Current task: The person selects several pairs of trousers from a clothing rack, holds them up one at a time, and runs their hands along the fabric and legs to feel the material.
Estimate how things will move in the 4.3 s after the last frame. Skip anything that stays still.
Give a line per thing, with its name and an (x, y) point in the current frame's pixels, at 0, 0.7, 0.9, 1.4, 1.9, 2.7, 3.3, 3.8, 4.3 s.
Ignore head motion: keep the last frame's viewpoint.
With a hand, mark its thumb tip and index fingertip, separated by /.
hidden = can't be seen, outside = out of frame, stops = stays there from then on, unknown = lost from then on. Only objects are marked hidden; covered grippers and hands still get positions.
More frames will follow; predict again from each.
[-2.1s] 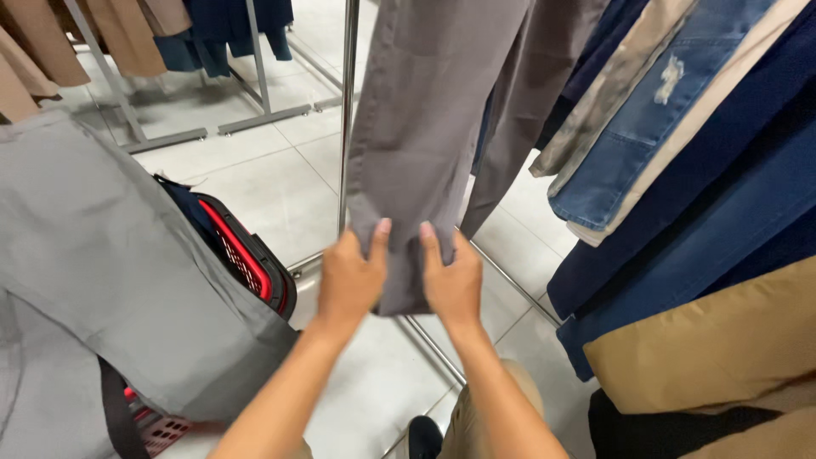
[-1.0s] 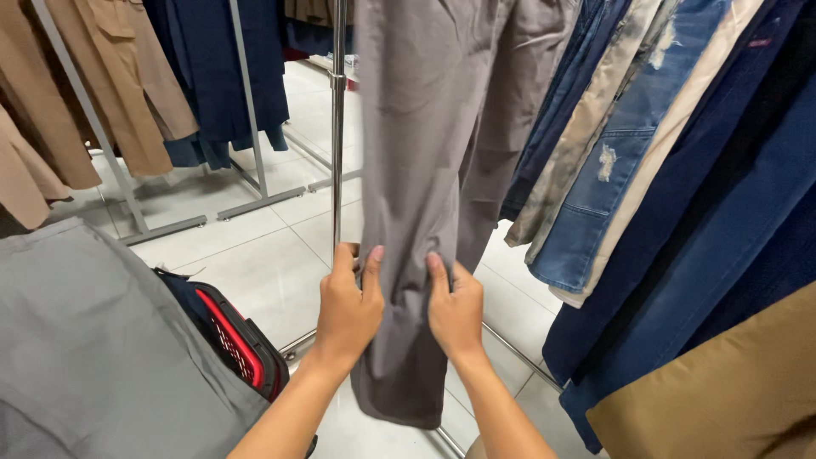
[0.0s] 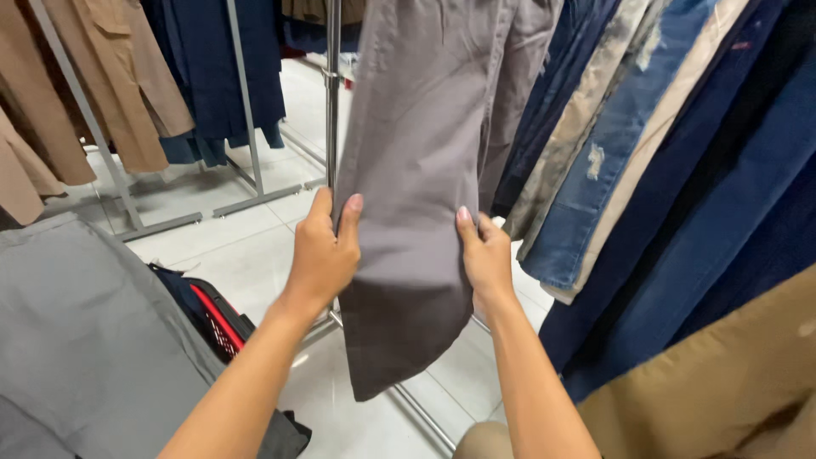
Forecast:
mauve-gray elastic-waist trousers on a hanger: (421, 147) (427, 136) (420, 138) (432, 145) (425, 171) (411, 196) (404, 243) (382, 260) (393, 265)
left hand: (352, 206)/(345, 224) (365, 155)/(356, 180) (351, 157)/(345, 176) (389, 148)/(373, 186) (376, 158)/(358, 183) (345, 336)/(344, 344) (332, 420)/(328, 436) (319, 412)/(319, 435) outside
right hand: (463, 215)/(459, 219) (480, 170)/(483, 174) (476, 169)/(475, 175) (476, 157)/(469, 187) (479, 162)/(474, 196) (376, 334)/(381, 336) (371, 405)/(370, 426) (374, 403)/(382, 424) (450, 397)/(459, 402)

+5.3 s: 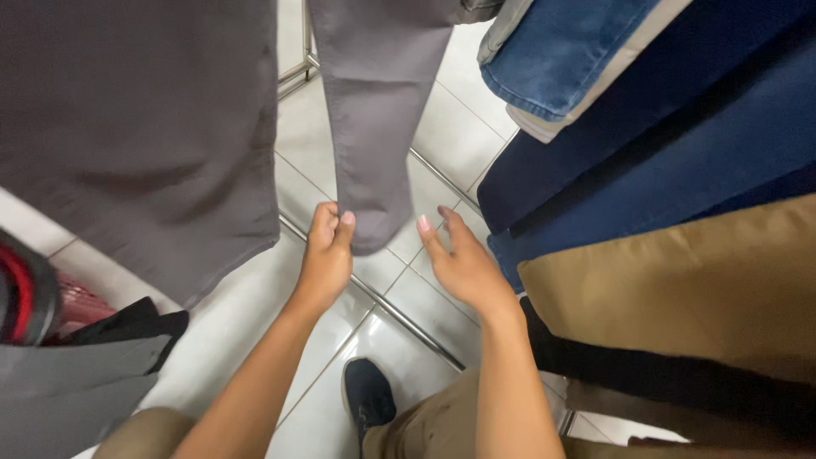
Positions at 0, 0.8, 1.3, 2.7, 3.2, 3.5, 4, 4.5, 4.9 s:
mauve-gray elastic-waist trousers on a hanger: (351, 77) (317, 44) outside hidden hidden hidden hidden hidden hidden
left hand: (344, 218)/(350, 218) (290, 316)/(279, 339) (331, 295)/(329, 315) (375, 238)/(368, 252) (348, 91)/(336, 68) (402, 95)/(373, 115) (358, 138)/(327, 142) outside outside
right hand: (417, 219)/(438, 209) (415, 353)/(409, 385) (426, 321)/(408, 331) (496, 253)/(469, 291) (583, 199)/(577, 180) (635, 156)/(574, 221) (579, 193)/(560, 217) outside/(681, 111) (712, 52)/(689, 108)

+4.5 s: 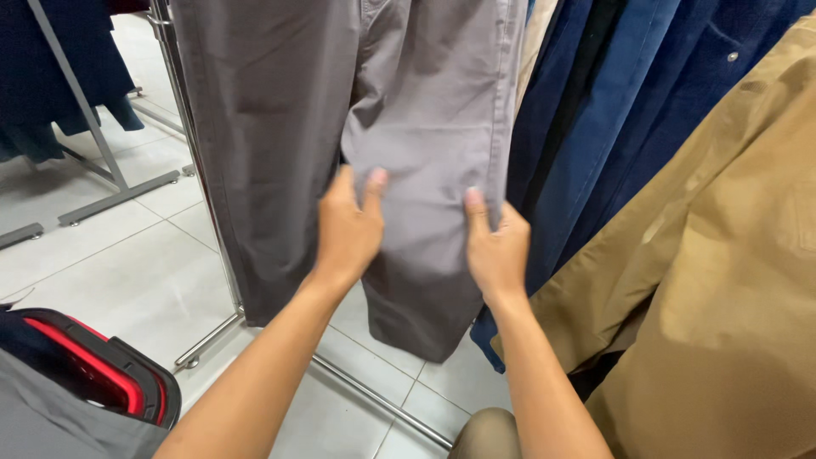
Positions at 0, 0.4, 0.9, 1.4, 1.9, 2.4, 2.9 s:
mauve-gray elastic-waist trousers on a hanger: (383, 134) (382, 148) (376, 122) (381, 135) (359, 120) (381, 220) (383, 262)
left hand: (380, 177)/(368, 193) (372, 194)/(361, 208) (361, 110)/(370, 129) (337, 113)/(346, 130) (365, 225)/(361, 226) (350, 333)/(348, 343) (354, 383)/(352, 392)
right hand: (470, 190)/(468, 223) (471, 206)/(474, 222) (486, 141)/(482, 138) (497, 123)/(491, 166) (409, 226)/(414, 226) (373, 333)/(377, 342) (390, 379)/(388, 383)

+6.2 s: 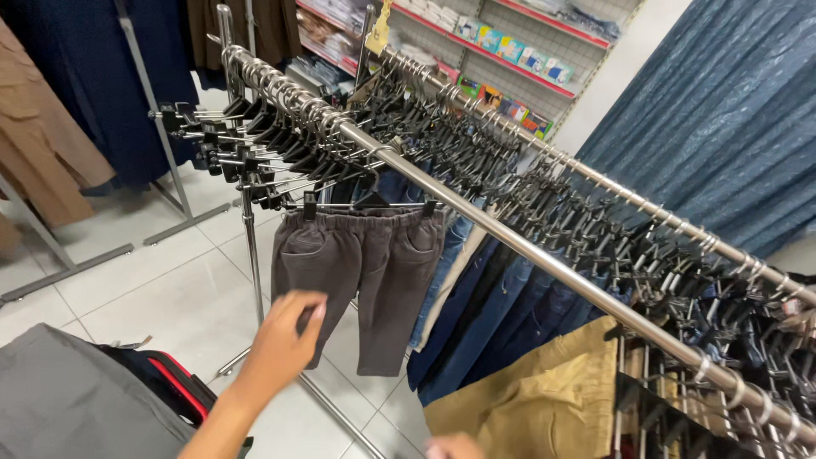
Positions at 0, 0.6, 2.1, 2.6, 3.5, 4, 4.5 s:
mauve-gray elastic-waist trousers on a hanger: (357, 274) (348, 246) (499, 326) (557, 377) (549, 417) (513, 432) (518, 416)
left hand: (320, 310)/(327, 301) (333, 207)/(333, 197) (477, 352)/(480, 341) (575, 441)/(577, 407) (585, 426)/(591, 366) (543, 388)/(572, 359) (558, 389)/(561, 339)
right hand: (439, 436)/(431, 431) (626, 316)/(644, 309) (806, 418)/(809, 433) (804, 417)/(801, 423) (798, 410)/(802, 421) stops

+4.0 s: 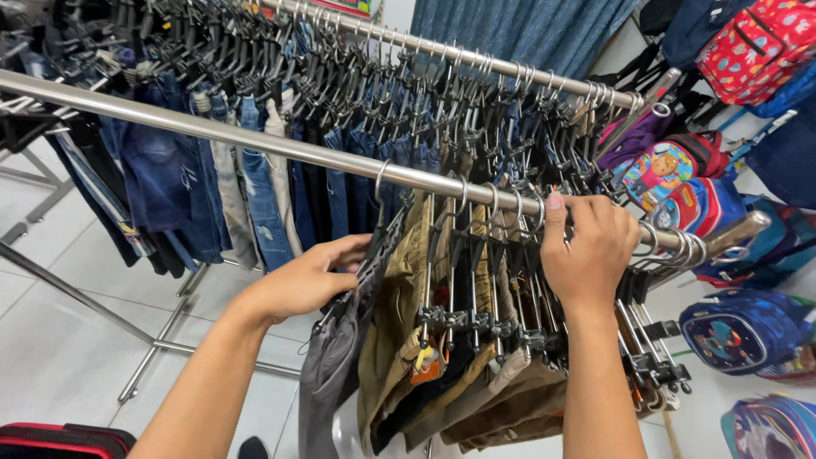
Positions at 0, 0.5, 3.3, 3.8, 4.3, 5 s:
left hand: (346, 280)/(376, 238) (352, 276)/(356, 224) outside outside outside outside

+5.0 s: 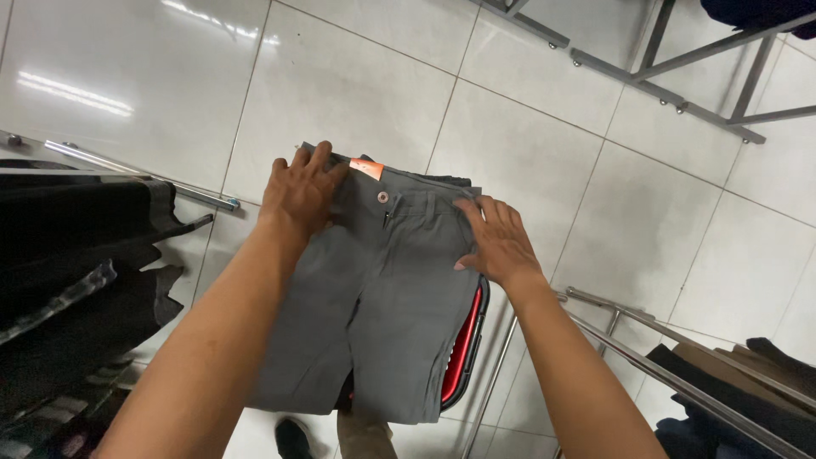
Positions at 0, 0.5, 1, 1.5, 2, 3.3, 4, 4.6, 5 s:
gray buttoned trousers with orange tag: (363, 280) (361, 285) (348, 354) outside outside outside outside outside outside
left hand: (326, 225)/(341, 172) (283, 185)/(297, 173) (241, 347)/(260, 330) outside outside outside outside outside unknown
right hand: (458, 264)/(459, 202) (487, 243)/(477, 238) (517, 418)/(522, 407) outside outside outside outside outside unknown

